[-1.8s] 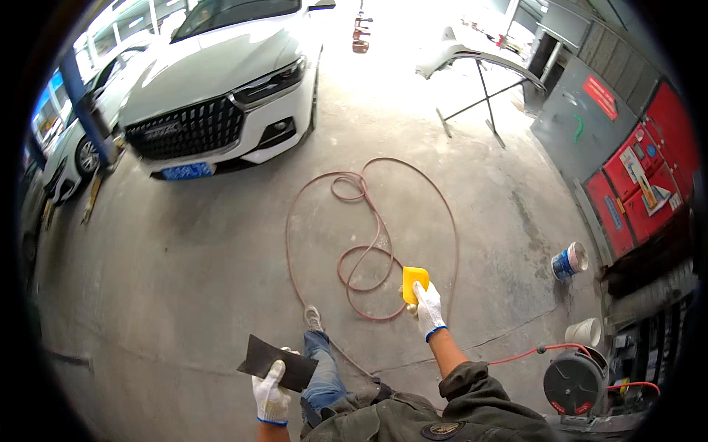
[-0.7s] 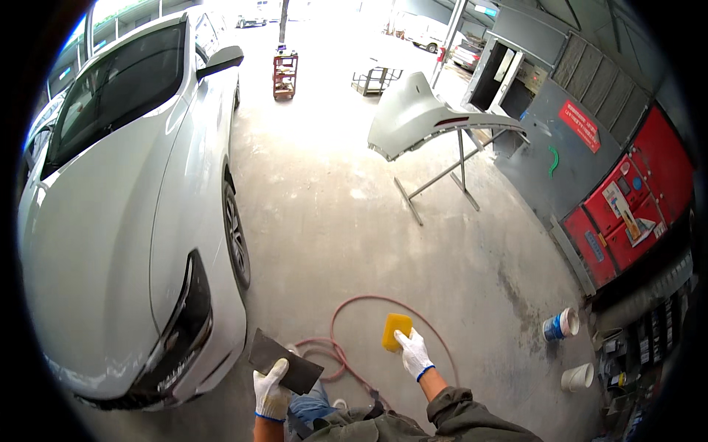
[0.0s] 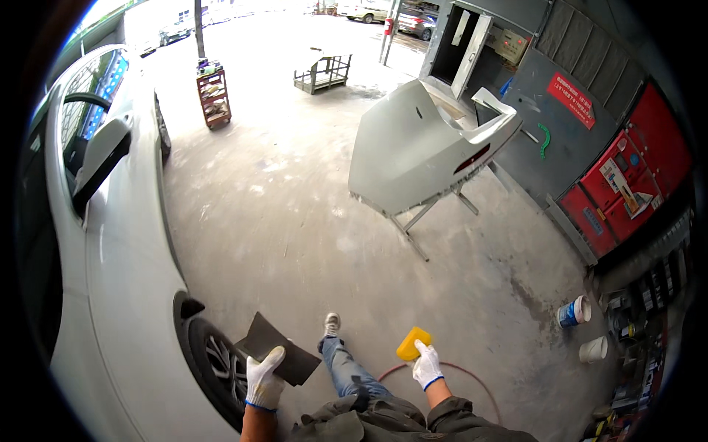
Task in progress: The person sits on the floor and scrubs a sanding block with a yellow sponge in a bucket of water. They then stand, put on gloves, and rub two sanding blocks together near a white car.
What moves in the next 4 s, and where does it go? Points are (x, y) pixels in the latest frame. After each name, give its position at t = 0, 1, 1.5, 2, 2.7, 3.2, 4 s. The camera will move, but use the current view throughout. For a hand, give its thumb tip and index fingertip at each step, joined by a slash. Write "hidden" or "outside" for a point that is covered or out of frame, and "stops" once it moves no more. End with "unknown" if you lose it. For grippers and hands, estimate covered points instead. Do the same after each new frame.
yellow plastic spreader: (414, 343) (308, 152) (282, 116) (233, 70) (222, 65) (216, 69) (215, 62)
dark metal scraper blade: (279, 349) (207, 113) (199, 90) (189, 79) (192, 66) (195, 61) (209, 59)
left hand: (279, 351)/(275, 341) (207, 109)/(211, 113) (199, 88)/(198, 90) (189, 78)/(188, 79) (192, 65)/(191, 68) (196, 60)/(193, 63) (203, 60)/(204, 62)
right hand: (415, 341)/(416, 337) (311, 155)/(314, 157) (284, 117)/(285, 120) (234, 69)/(235, 73) (224, 64)/(224, 67) (221, 68)/(222, 70) (211, 57)/(210, 58)

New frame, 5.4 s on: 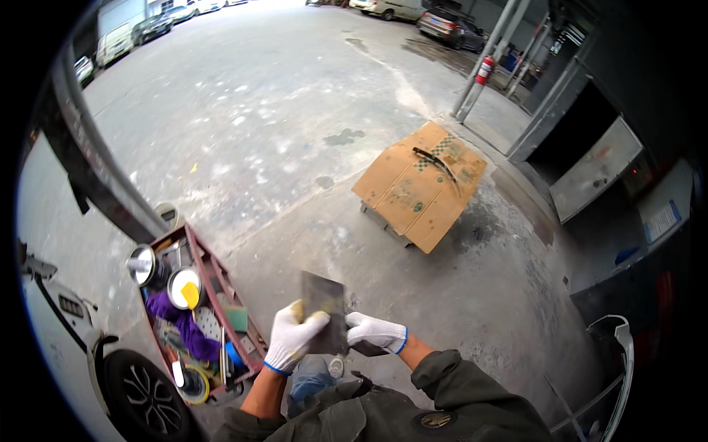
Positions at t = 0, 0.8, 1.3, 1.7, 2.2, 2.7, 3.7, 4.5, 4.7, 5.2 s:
dark metal scraper blade: (368, 347) (257, 209) (232, 191) (215, 178) (204, 205) (205, 188) (226, 186) (237, 191) (239, 193) (230, 185)
stained metal scraper blade: (324, 309) (285, 213) (243, 183) (240, 163) (216, 179) (216, 171) (234, 168) (227, 169) (226, 162) (227, 162)
left hand: (316, 311)/(316, 301) (270, 217)/(267, 215) (247, 201)/(249, 206) (227, 173)/(228, 177) (225, 195)/(225, 201) (214, 184)/(208, 185) (232, 183)/(225, 180) (236, 192)/(223, 185) (232, 189)/(218, 182) (232, 180)/(221, 179)
right hand: (341, 339)/(324, 334) (277, 211)/(277, 210) (243, 181)/(241, 182) (234, 160)/(232, 165) (216, 178)/(211, 180) (213, 172)/(208, 174) (232, 168)/(229, 171) (227, 167)/(219, 171) (222, 163)/(217, 166) (220, 161)/(217, 167)

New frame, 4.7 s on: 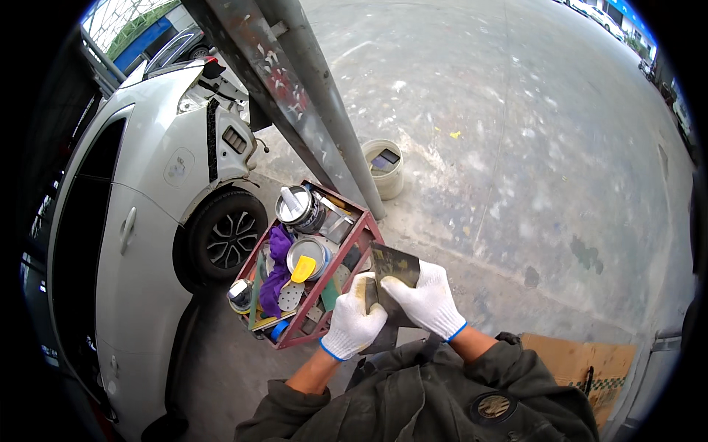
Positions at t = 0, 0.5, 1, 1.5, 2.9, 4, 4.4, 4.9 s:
dark metal scraper blade: (374, 320) (380, 300) (379, 307) (378, 315) (370, 304) (373, 332) (370, 296) (370, 306)
stained metal scraper blade: (396, 281) (411, 267) (387, 305) (398, 286) (411, 283) (401, 293) (409, 269) (402, 280)
left hand: (375, 307)/(375, 280) (383, 301)/(387, 275) (377, 316)/(380, 303) (387, 326)/(390, 288) (380, 296)/(374, 278) (375, 327)/(384, 304) (372, 325)/(367, 296) (380, 334)/(379, 307)
right hand: (387, 283)/(386, 269) (400, 263)/(399, 254) (382, 310)/(380, 301) (392, 288)/(388, 276) (404, 277)/(404, 265) (398, 285)/(392, 263) (400, 260)/(398, 245) (394, 267)/(396, 248)

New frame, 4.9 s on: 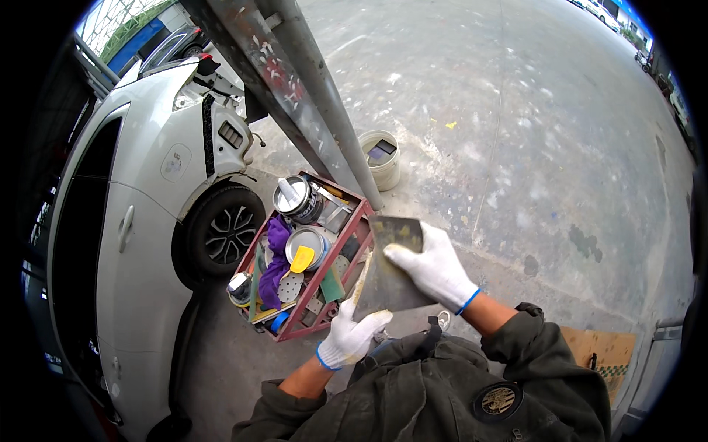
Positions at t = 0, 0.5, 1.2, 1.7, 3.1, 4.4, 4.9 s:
dark metal scraper blade: (370, 290) (356, 287) (355, 277) (366, 292) (369, 324) (369, 256) (349, 263)
stained metal scraper blade: (400, 261) (380, 270) (395, 270) (402, 276) (371, 282) (355, 293) (398, 252)
left hand: (380, 318)/(378, 291) (373, 311)/(375, 278) (366, 295)/(368, 272) (359, 295)/(367, 277) (371, 301)/(380, 283) (358, 313)/(365, 276) (350, 307)/(349, 283)
right hand: (392, 247)/(394, 229) (383, 264)/(379, 245) (384, 267)/(379, 253) (392, 273)/(388, 254) (376, 280)/(372, 265) (361, 286)/(350, 263) (391, 235)/(390, 226)

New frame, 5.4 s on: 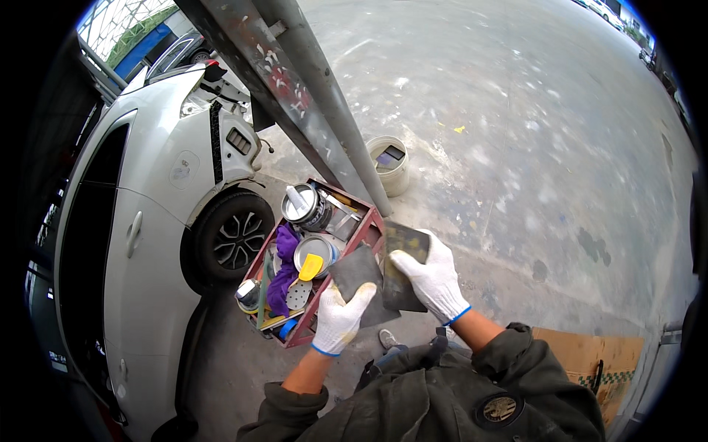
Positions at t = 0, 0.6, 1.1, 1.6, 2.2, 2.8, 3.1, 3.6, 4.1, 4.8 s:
dark metal scraper blade: (363, 283) (363, 290) (381, 323) (380, 268) (363, 277) (374, 326) (358, 278) (379, 324) (389, 278) (406, 275)
stained metal scraper blade: (405, 266) (395, 290) (393, 280) (399, 304) (397, 300) (385, 292) (393, 293) (383, 295) (427, 246) (415, 293)
left hand: (371, 292)/(366, 273) (374, 295)/(366, 275) (380, 312)/(380, 297) (359, 291)/(362, 269) (376, 288)/(360, 269) (376, 304)/(378, 297) (370, 282)/(360, 270) (379, 304)/(378, 300) (374, 267)/(381, 272) (395, 263)/(398, 271)
right hand: (397, 258)/(402, 242) (388, 277)/(389, 268) (385, 275)/(382, 262) (396, 314)/(392, 305) (392, 289)/(393, 280) (377, 289)/(378, 278) (386, 283)/(388, 274) (378, 296)/(376, 288) (437, 235)/(434, 231) (430, 287)/(424, 273)

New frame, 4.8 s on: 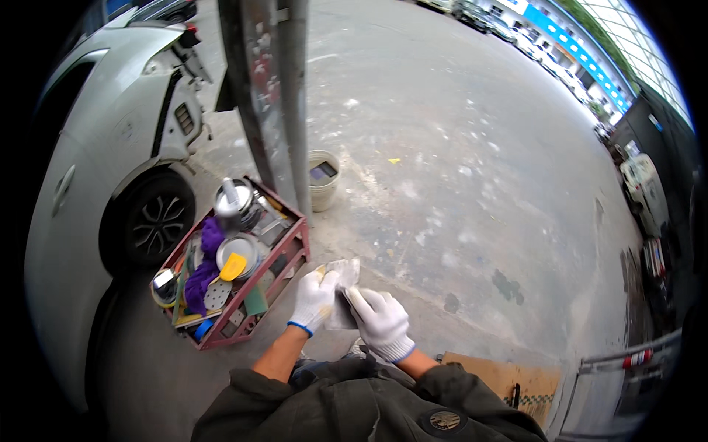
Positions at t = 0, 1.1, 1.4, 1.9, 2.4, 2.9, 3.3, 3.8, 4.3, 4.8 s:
dark metal scraper blade: (341, 287) hidden hidden (360, 280) (344, 302) (327, 313) (340, 301) (345, 292) stops
stained metal scraper blade: (352, 305) (327, 257) (325, 261) (321, 277) (314, 301) (308, 352) (313, 302) (320, 345) (320, 348) (319, 356)
left hand: (332, 274)/(332, 283) (340, 282)/(336, 267) (337, 283)/(332, 270) (330, 294)/(315, 258) (326, 305)/(324, 298) (322, 321)/(319, 319) (324, 308)/(320, 301) (329, 318)/(333, 300) (325, 325)/(325, 293) (324, 325)/(321, 286)
right hand: (366, 301)/(362, 286) (336, 305)/(346, 269) (328, 303)/(340, 269) (355, 280)/(355, 272) (340, 303)/(339, 294) (331, 314)/(328, 306) (337, 306)/(333, 295) (342, 299)/(337, 289) stops

